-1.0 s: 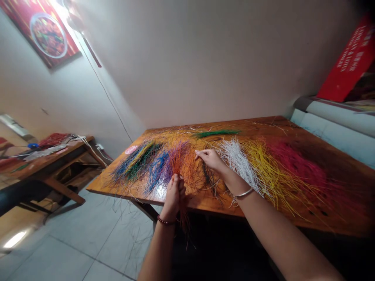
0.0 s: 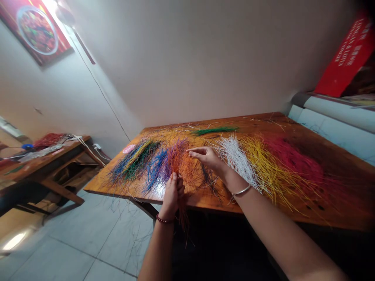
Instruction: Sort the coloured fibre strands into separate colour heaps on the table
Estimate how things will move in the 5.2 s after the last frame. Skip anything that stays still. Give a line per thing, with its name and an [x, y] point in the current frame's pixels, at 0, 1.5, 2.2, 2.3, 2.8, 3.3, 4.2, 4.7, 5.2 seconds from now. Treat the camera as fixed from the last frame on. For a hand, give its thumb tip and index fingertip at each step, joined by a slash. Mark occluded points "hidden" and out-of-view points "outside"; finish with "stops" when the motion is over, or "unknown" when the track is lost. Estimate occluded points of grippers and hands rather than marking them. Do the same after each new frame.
right hand: [189, 154]/[188, 153] [186, 156]/[186, 157] [190, 152]/[190, 153] [189, 154]/[188, 154] [183, 161]/[185, 163] [192, 149]/[192, 152] [201, 141]/[200, 143] [209, 140]/[214, 144] [202, 142]/[198, 145]

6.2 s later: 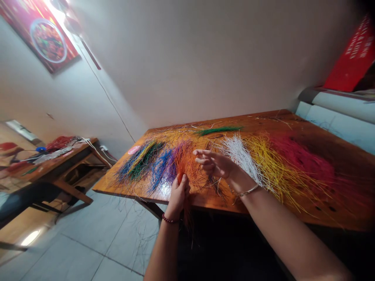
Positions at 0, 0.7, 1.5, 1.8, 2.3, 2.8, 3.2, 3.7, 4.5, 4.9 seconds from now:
right hand: [201, 152]/[201, 156] [186, 163]/[185, 167] [208, 140]/[210, 147] [184, 169]/[184, 168] [184, 171]/[186, 171] [187, 169]/[186, 169] stops

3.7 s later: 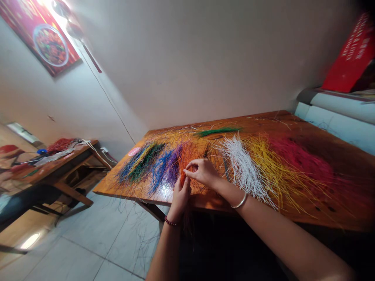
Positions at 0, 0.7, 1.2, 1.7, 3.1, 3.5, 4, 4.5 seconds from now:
right hand: [185, 171]/[186, 171] [187, 170]/[186, 170] [185, 169]/[186, 169] [186, 170]/[186, 170] [191, 153]/[195, 163] [187, 164]/[185, 158] stops

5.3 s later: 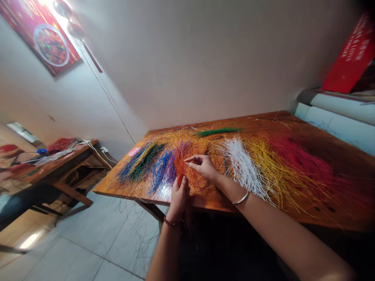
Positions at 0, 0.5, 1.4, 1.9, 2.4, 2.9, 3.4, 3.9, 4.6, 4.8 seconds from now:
right hand: [185, 163]/[184, 163] [185, 165]/[186, 167] [190, 157]/[191, 158] [186, 160]/[185, 165] [187, 158]/[188, 161] [186, 162]/[186, 165] [193, 154]/[192, 157] [190, 154]/[193, 159] [192, 154]/[190, 161] [193, 151]/[193, 160]

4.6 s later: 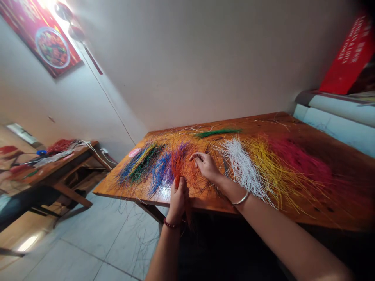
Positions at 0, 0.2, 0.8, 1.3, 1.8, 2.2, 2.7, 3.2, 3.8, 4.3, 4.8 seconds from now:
bundle of orange fibre strands: [178, 179] [178, 178] [178, 179] [176, 180] [176, 181] [148, 186] [120, 207] [143, 196] [170, 189] [198, 189] [203, 192]
left hand: [184, 177]/[184, 183] [184, 177]/[183, 184] [184, 177]/[184, 182] [182, 177]/[180, 186] [181, 176]/[180, 185] [146, 184]/[153, 189] [119, 205]/[124, 210] [145, 190]/[150, 193] [173, 189]/[177, 196] [203, 198]/[208, 185] [209, 210]/[211, 195]
right hand: [192, 154]/[190, 162] [193, 152]/[193, 161] [188, 159]/[185, 168] [209, 139]/[209, 148] [217, 135]/[221, 145] [209, 122]/[217, 139] [167, 147]/[170, 150] [168, 147]/[170, 148] [187, 174]/[178, 171] [188, 184]/[186, 178] [196, 170]/[201, 183]

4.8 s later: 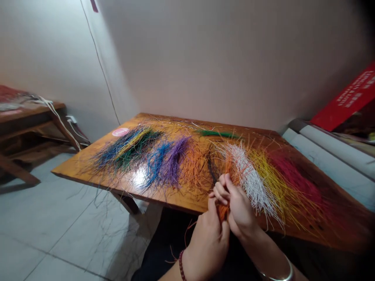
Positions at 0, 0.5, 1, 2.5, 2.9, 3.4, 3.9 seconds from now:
bundle of orange fibre strands: [224, 199] [205, 162] [195, 166] [200, 160] stops
left hand: [224, 219]/[226, 202] [194, 204]/[188, 183] [184, 195]/[186, 182] [212, 219]/[202, 192] [200, 202]/[196, 183] [140, 141]/[134, 143] [145, 132]/[139, 135]
right hand: [225, 173]/[224, 189] [204, 127]/[215, 133] [193, 143]/[197, 142] [212, 165]/[203, 160] [217, 160]/[208, 159] [221, 157]/[214, 157] [222, 156]/[215, 157]

